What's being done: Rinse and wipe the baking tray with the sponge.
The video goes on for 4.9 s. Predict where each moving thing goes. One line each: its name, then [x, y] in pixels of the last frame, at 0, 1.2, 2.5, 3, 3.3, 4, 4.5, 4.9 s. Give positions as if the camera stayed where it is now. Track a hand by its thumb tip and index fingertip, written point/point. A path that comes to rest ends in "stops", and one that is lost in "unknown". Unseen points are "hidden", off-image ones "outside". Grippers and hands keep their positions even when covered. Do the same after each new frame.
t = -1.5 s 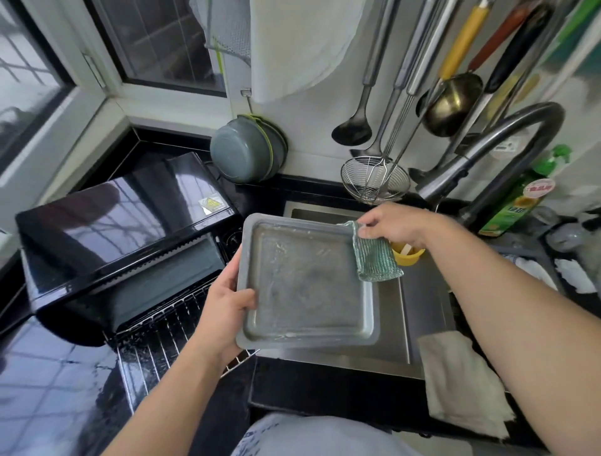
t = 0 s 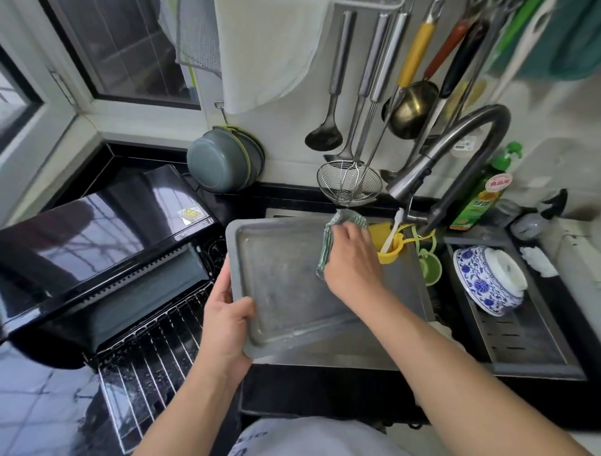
gray metal baking tray: [300, 285] [280, 256] [320, 270] [329, 273] [284, 245] [304, 269] [301, 276] [291, 274]
green striped sponge cloth: [336, 235] [326, 261] [272, 268] [281, 231] [271, 299] [356, 267] [351, 262] [360, 275]
left hand: [258, 321]/[252, 245] [252, 266]/[237, 228] [265, 263]/[269, 231] [275, 262]/[283, 232] [235, 244]/[235, 214] [257, 265]/[255, 231] [247, 268]/[249, 236] [242, 268]/[242, 235]
right hand: [333, 258]/[334, 231] [321, 269]/[331, 259] [289, 276]/[267, 253] [295, 255]/[276, 232] [297, 307]/[267, 293] [364, 241]/[371, 258] [357, 242]/[356, 255] [349, 263]/[347, 253]

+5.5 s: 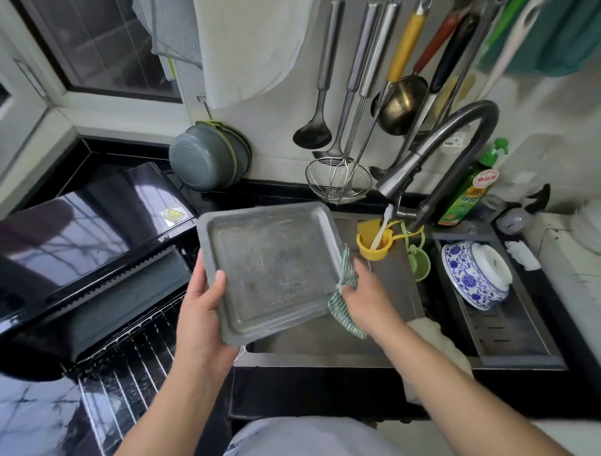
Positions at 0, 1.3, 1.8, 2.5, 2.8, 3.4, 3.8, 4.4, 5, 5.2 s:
gray metal baking tray: [274, 270] [311, 297] [304, 274] [290, 264] [282, 258] [296, 275] [294, 276] [299, 292] [316, 301] [309, 299]
green striped sponge cloth: [345, 296] [272, 238] [246, 307] [316, 285] [344, 261] [347, 250] [353, 267] [375, 257] [306, 243] [309, 247]
left hand: [230, 274]/[221, 239] [291, 337]/[302, 278] [204, 252]/[261, 240] [231, 256]/[240, 232] [232, 261]/[238, 235] [238, 273]/[242, 245] [234, 274]/[234, 243] [231, 275]/[238, 248] [260, 276]/[268, 248] [262, 278]/[269, 249]
right hand: [342, 285]/[346, 254] [271, 257]/[263, 236] [248, 319]/[236, 294] [346, 311]/[324, 303] [374, 292]/[349, 274] [362, 266]/[354, 246] [357, 246]/[360, 238] [371, 248]/[361, 237] [305, 234]/[335, 240] [302, 238]/[309, 240]

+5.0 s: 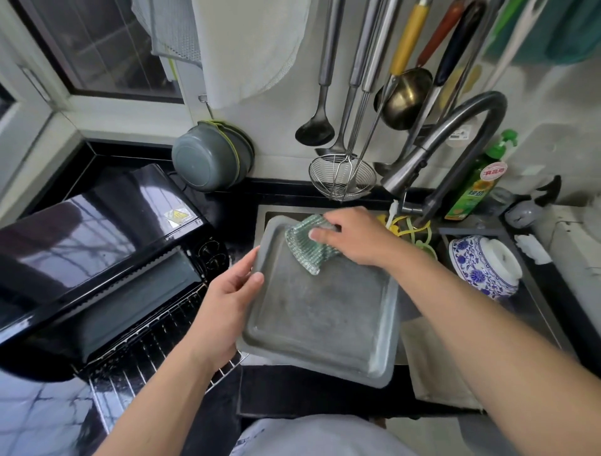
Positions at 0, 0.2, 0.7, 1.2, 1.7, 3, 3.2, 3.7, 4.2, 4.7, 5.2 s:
gray metal baking tray: [321, 301] [314, 298] [301, 287] [346, 279] [307, 279] [331, 280] [308, 286] [312, 303] [309, 298] [301, 281] [279, 266]
green striped sponge cloth: [310, 243] [313, 246] [315, 252] [270, 247] [357, 276] [354, 220] [348, 213] [282, 252] [289, 248] [283, 225] [273, 265]
left hand: [264, 276]/[272, 248] [267, 278]/[273, 249] [248, 279]/[248, 253] [272, 277]/[276, 252] [258, 279]/[255, 252] [300, 279]/[303, 292] [273, 275]/[287, 277] [289, 275]/[300, 256] [295, 274]/[306, 254] [301, 306]/[301, 243] [292, 304]/[288, 237]
right hand: [309, 233]/[340, 239] [306, 237]/[313, 239] [317, 272]/[312, 257] [276, 267]/[272, 244] [376, 290]/[363, 268] [350, 232]/[343, 218] [348, 211]/[347, 198] [297, 275]/[276, 262] [299, 265]/[282, 255] [302, 241]/[281, 228] [289, 287]/[267, 272]

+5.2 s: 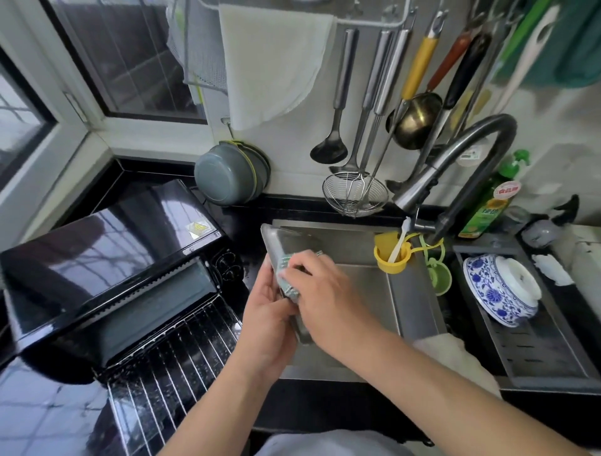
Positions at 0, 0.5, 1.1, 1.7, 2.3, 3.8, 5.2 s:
gray metal baking tray: [293, 277] [327, 265] [302, 265] [303, 271] [302, 271] [304, 260] [316, 244]
green striped sponge cloth: [287, 276] [274, 284] [359, 295] [338, 295] [326, 327] [343, 330] [363, 311]
left hand: [305, 315]/[302, 250] [262, 273]/[300, 266] [254, 291]/[264, 274] [304, 310]/[289, 280] [296, 289]/[293, 288] [312, 288]/[304, 270] [274, 257]/[294, 255]
right hand: [303, 298]/[281, 283] [289, 292]/[277, 293] [367, 320]/[351, 305] [343, 292]/[351, 279] [318, 331]/[314, 305] [337, 315]/[335, 305] [355, 300]/[354, 296]

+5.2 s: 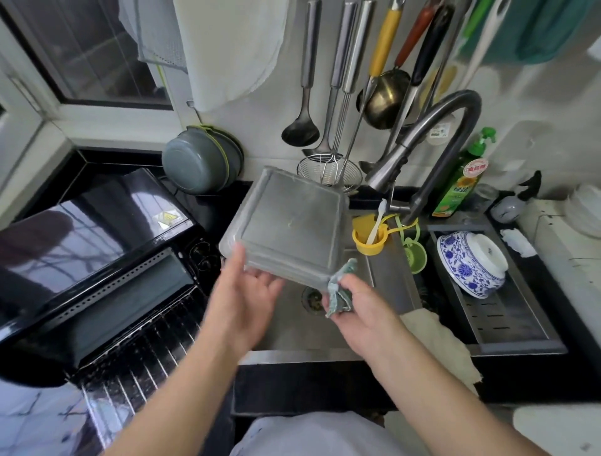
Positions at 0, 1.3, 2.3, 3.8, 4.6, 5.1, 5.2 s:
gray metal baking tray: [289, 226] [284, 270] [289, 265] [317, 298] [304, 295] [320, 300] [310, 299]
green striped sponge cloth: [339, 290] [350, 297] [376, 273] [312, 239] [335, 237] [305, 222] [301, 258]
left hand: [246, 241]/[267, 238] [262, 292]/[264, 274] [196, 250]/[227, 249] [294, 301]/[290, 273] [283, 311]/[282, 267] [307, 320]/[301, 256] [305, 311]/[297, 254]
right hand: [331, 280]/[330, 276] [342, 285]/[339, 279] [364, 261]/[364, 258] [319, 253]/[312, 226] [333, 234]/[340, 217] [320, 237]/[306, 219] [301, 278]/[279, 262]

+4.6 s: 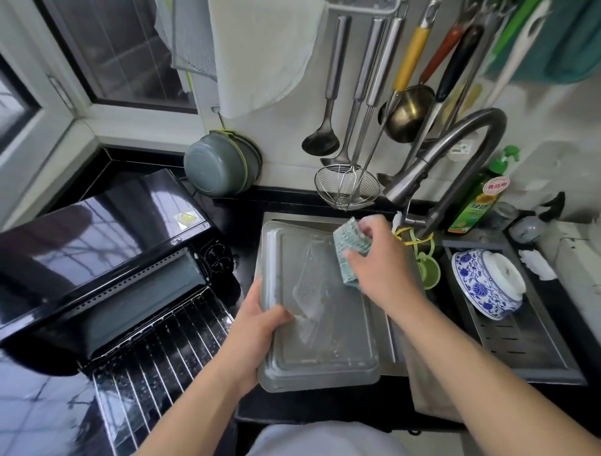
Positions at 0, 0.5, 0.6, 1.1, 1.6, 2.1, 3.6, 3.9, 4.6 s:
gray metal baking tray: [317, 306] [333, 312] [323, 310] [323, 305] [304, 286] [320, 283] [334, 312] [328, 303] [337, 254]
green striped sponge cloth: [350, 248] [321, 232] [316, 267] [331, 237] [335, 242] [288, 275] [306, 230] [312, 221] [320, 367]
left hand: [296, 320]/[297, 276] [319, 331]/[316, 266] [318, 321]/[313, 264] [293, 324]/[295, 263] [272, 304]/[271, 251] [264, 264]/[300, 270] [310, 282]/[328, 284] [302, 277]/[320, 282] [317, 254]/[323, 251]
right hand: [349, 246]/[357, 229] [336, 248]/[322, 229] [315, 288]/[294, 270] [347, 250]/[328, 236] [340, 270]/[315, 247] [289, 310]/[270, 285] [311, 254]/[304, 212] [321, 238]/[313, 225] [325, 330]/[319, 330]

